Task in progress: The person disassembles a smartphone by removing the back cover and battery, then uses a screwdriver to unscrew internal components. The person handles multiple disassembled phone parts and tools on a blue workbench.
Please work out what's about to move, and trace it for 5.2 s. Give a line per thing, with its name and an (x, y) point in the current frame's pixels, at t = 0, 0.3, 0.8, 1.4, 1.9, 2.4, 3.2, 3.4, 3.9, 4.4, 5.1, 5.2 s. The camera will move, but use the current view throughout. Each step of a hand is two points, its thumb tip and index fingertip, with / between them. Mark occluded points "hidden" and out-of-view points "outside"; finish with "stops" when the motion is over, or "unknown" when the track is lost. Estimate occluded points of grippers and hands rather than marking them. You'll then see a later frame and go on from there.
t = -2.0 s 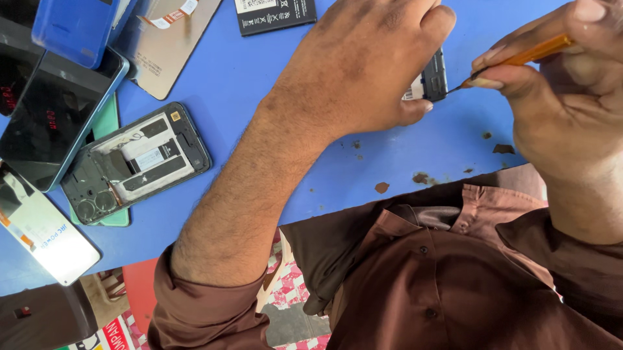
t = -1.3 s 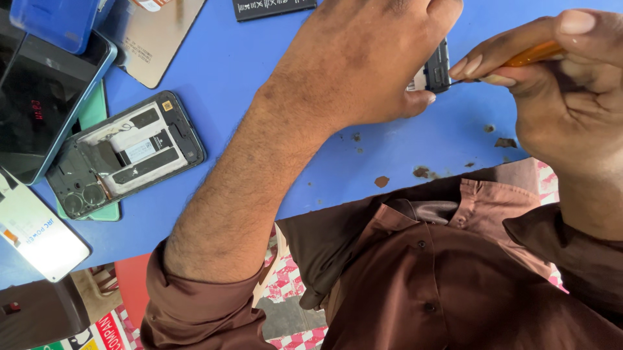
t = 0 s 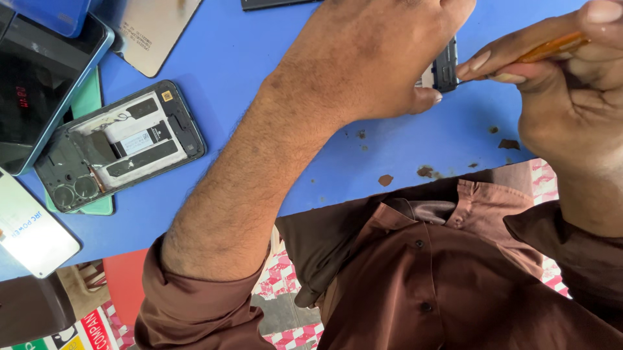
orange precision screwdriver: (533, 55) (558, 28) (551, 26) (542, 28) (541, 27) (529, 33) (520, 38) (517, 34) (518, 36) (519, 36) (515, 35) (509, 32)
left hand: (427, 79)/(423, 28) (429, 94)/(440, 11) (429, 100)/outside (429, 103)/(459, 2) (430, 102)/(448, 16) (434, 100)/(448, 27) (433, 97)/(453, 22) (435, 100)/(454, 23) (432, 104)/(436, 42) (437, 100)/(449, 31) (428, 94)/(434, 35) (427, 93)/(431, 35)
right hand: (517, 52)/(500, 67) (548, 27)/(524, 44) (549, 44)/(529, 54) (544, 43)/(525, 54) (539, 44)/(523, 51) (530, 56)/(517, 62) (514, 60)/(503, 66) (514, 59)/(502, 66) (516, 55)/(494, 61) (486, 64)/(485, 62) (482, 86)/(487, 81) (484, 88)/(488, 83)

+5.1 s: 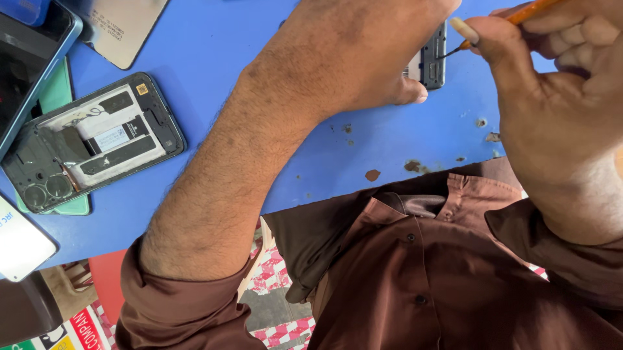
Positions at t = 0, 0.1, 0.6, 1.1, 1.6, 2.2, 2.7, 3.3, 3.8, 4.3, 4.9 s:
orange precision screwdriver: (506, 21) (500, 18) (494, 16) (510, 36) (515, 17) (511, 20) (521, 19) (519, 22) (520, 19) (529, 9) (532, 9)
left hand: (418, 84)/(423, 22) (416, 84)/(420, 22) (418, 90)/(428, 20) (417, 91)/(418, 36) (418, 92)/(422, 26) (418, 92)/(428, 22) (416, 94)/(427, 22) (418, 95)/(427, 20) (415, 97)/(436, 4) (413, 98)/(432, 8) (413, 96)/(430, 9)
right hand: (473, 76)/(477, 70) (475, 78)/(479, 73) (464, 64)/(466, 62) (468, 44)/(469, 45) (480, 41)/(483, 47) (489, 19)/(478, 31) (500, 22)/(485, 35) (486, 39)/(484, 45) (478, 49)/(490, 57) (472, 33)/(485, 42) (481, 36)/(486, 44)

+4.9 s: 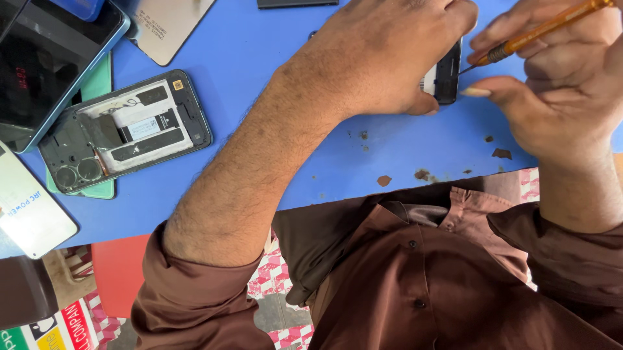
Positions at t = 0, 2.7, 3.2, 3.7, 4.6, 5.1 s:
orange precision screwdriver: (538, 33) hidden (546, 44) hidden hidden hidden
right hand: (492, 54)/(497, 62) (531, 26)/(524, 23) (519, 61)/(564, 14) unknown

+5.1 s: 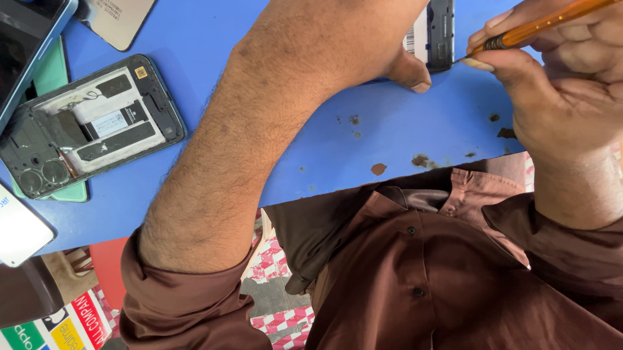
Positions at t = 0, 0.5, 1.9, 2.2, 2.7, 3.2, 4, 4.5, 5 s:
orange precision screwdriver: hidden hidden hidden hidden (533, 47) (529, 31) (527, 30) (519, 33) (536, 42)
left hand: (422, 83)/(397, 18) (420, 79)/(394, 22) (417, 80)/(388, 28) (417, 80)/(390, 26) (419, 82)/(393, 29) stops

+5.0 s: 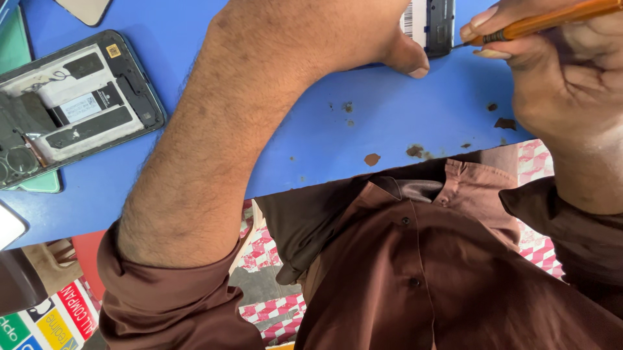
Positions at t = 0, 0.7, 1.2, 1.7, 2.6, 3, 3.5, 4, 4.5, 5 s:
orange precision screwdriver: (540, 22) (544, 3) (516, 31) (532, 25) outside outside outside (540, 8) outside (542, 24)
left hand: (417, 66)/(387, 15) (446, 32)/outside (436, 33)/outside (450, 44)/outside (451, 42)/outside (453, 39)/outside (451, 41)/outside (446, 36)/outside (445, 38)/outside (442, 36)/outside
right hand: (501, 47)/(492, 46) (476, 51)/(505, 8) (487, 32)/(502, 13) (501, 23)/(489, 34) outside outside (485, 25)/outside (482, 35)/outside (503, 19)/outside (504, 16)/(513, 6)

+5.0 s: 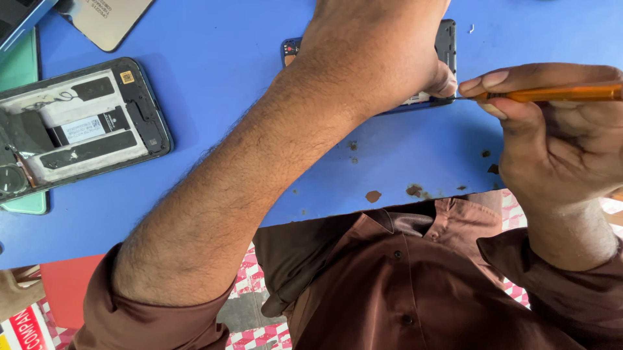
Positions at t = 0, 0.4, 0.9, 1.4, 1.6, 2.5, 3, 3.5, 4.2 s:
orange precision screwdriver: (543, 94) (534, 99) (528, 94) (552, 66) (550, 58) (551, 74) (546, 85) (541, 78) (527, 81)
left hand: (446, 90)/(438, 18) (449, 88)/(433, 19) (452, 82)/(428, 27) (449, 87)/(421, 53) (449, 87)/(422, 48) (453, 85)/(418, 49) (452, 85)/(415, 51) (455, 87)/(421, 47) (455, 92)/(426, 69)
right hand: (509, 83)/(517, 76) (500, 90)/(506, 79) (490, 82)/(488, 75) (552, 61)/(537, 65) (566, 58)/(550, 66) (516, 79)/(520, 90) (502, 89)/(515, 90) (493, 86)/(506, 72) (487, 97)/(494, 88)

